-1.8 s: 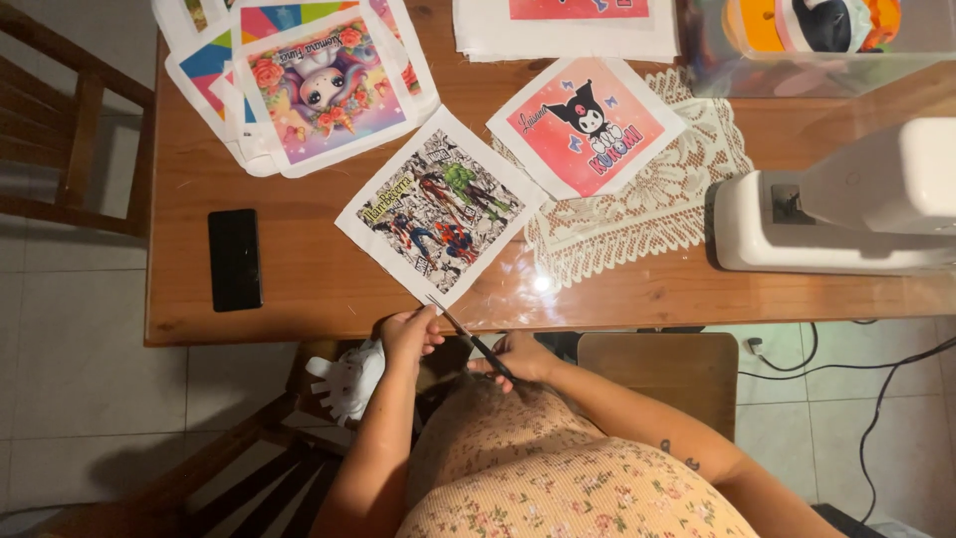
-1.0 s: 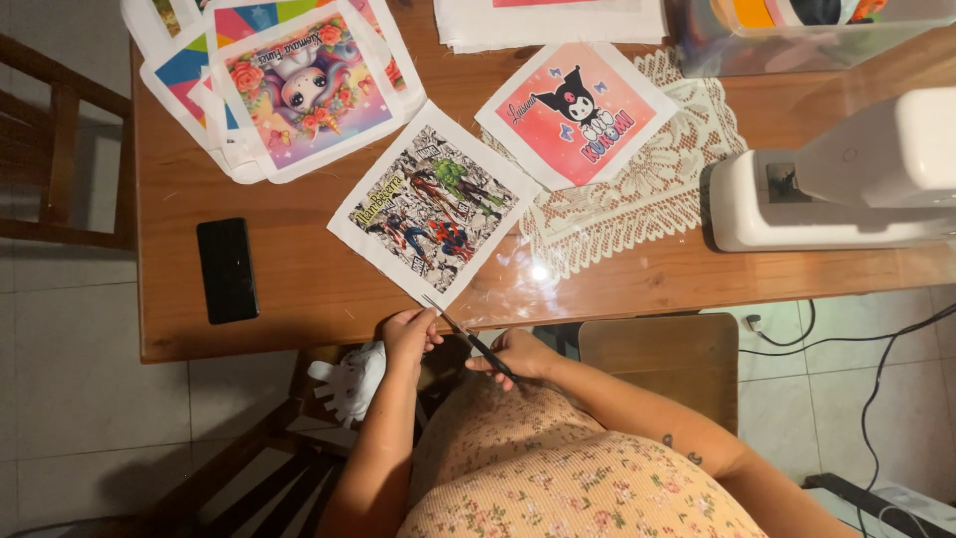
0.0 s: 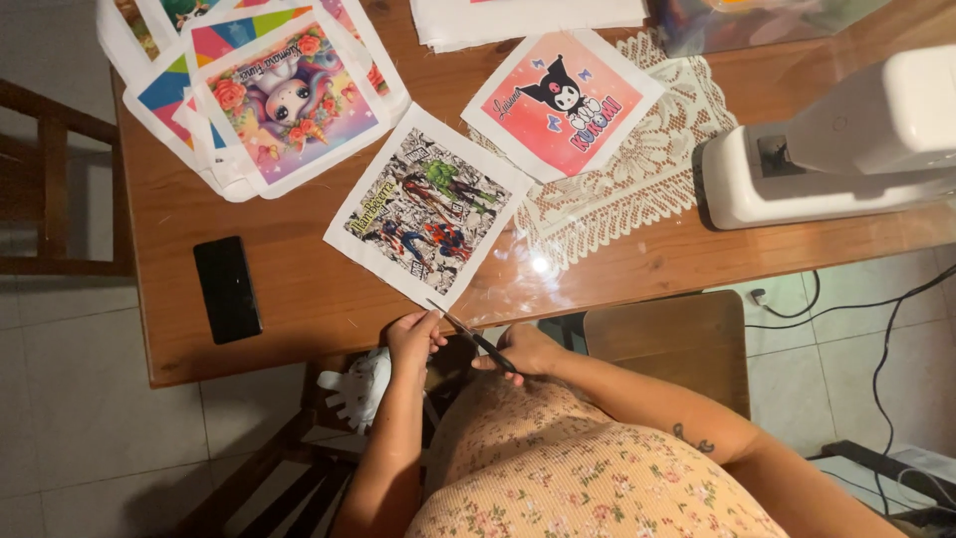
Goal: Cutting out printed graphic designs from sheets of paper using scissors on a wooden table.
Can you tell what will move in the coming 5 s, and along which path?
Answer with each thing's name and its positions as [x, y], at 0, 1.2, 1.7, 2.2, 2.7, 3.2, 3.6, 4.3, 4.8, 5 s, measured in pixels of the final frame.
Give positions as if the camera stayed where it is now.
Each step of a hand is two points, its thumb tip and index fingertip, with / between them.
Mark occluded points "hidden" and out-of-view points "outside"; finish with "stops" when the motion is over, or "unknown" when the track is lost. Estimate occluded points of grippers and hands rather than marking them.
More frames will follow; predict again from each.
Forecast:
black-handled scissors: [476, 339] [463, 327] [457, 324] [447, 319] [438, 314] [427, 308] [420, 306] [411, 300] [405, 299] [401, 296]
left hand: [438, 313]/[434, 314] [442, 317]/[440, 318] [442, 320]/[443, 321] [444, 321]/[447, 322] [442, 323]/[448, 322] [444, 330]/[448, 325] [444, 325]/[446, 332] [439, 331]/[445, 335] [441, 327]/[452, 330] [443, 327]/[451, 330]
right hand: [471, 371]/[501, 375] [459, 359]/[482, 349] [453, 354]/[475, 339] [445, 351]/[474, 350] [450, 344]/[467, 345] [439, 336]/[455, 340] [434, 332]/[447, 338] [428, 325]/[437, 331] stops

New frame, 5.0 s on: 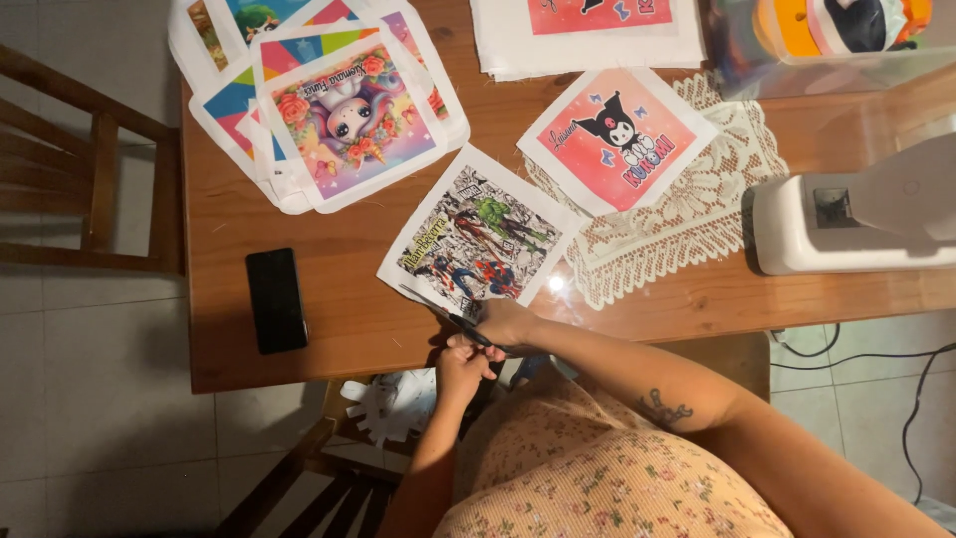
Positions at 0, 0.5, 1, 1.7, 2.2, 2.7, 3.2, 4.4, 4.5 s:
black-handled scissors: [453, 318] [445, 313] [434, 306] [414, 293] [407, 289] [403, 287] [461, 275] [550, 328] [569, 331]
superhero print sheet: [481, 247] [481, 246] [479, 245] [478, 247] [477, 248] [476, 248] [479, 249] [490, 278] [491, 283]
left hand: [489, 351]/[497, 354] [488, 348]/[491, 351] [488, 348]/[489, 349] [490, 352]/[493, 352] [491, 354]/[494, 353] [492, 356]/[495, 356] [431, 427]/[425, 431] [492, 324]/[480, 281] [482, 321]/[487, 272]
right hand: [472, 347]/[479, 354] [465, 339]/[472, 345] [456, 331]/[464, 335] [440, 322]/[446, 330] [432, 316]/[441, 323] [429, 312]/[440, 320] [493, 283]/[481, 273] [543, 352]/[560, 346] [557, 353]/[574, 349]

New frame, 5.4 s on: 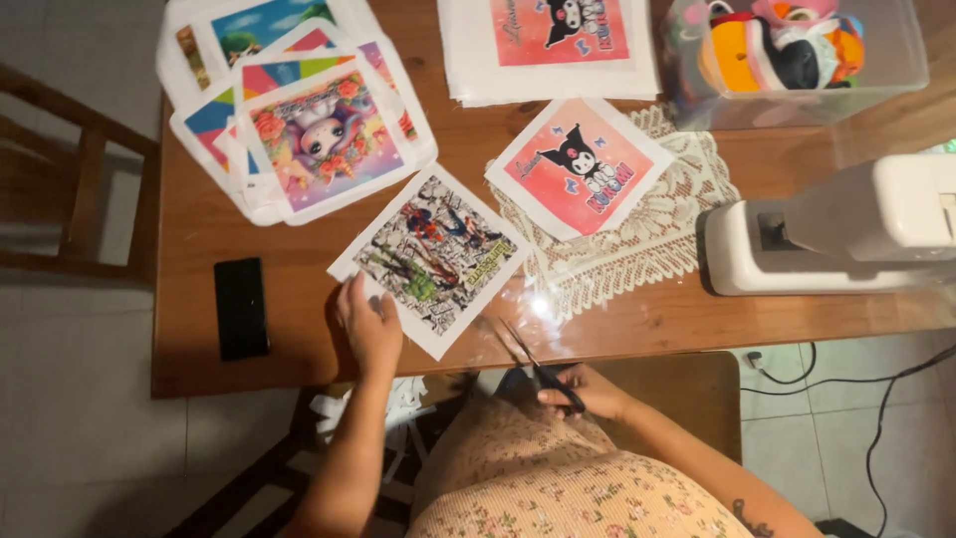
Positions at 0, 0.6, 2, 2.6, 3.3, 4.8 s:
black-handled scissors: [538, 369] [497, 376] [477, 382] [471, 380] [470, 378] [450, 368]
left hand: [391, 295]/[368, 271] [417, 345]/[400, 338] [434, 355]/[431, 355] [435, 356]/[433, 355] [436, 357]/[434, 356] [437, 360]/[438, 362]
right hand: [535, 398]/[548, 404] [508, 383]/[508, 415] [474, 412]/[496, 419] [468, 412]/[491, 416] [464, 409]/[489, 412] [441, 396]/[471, 400]

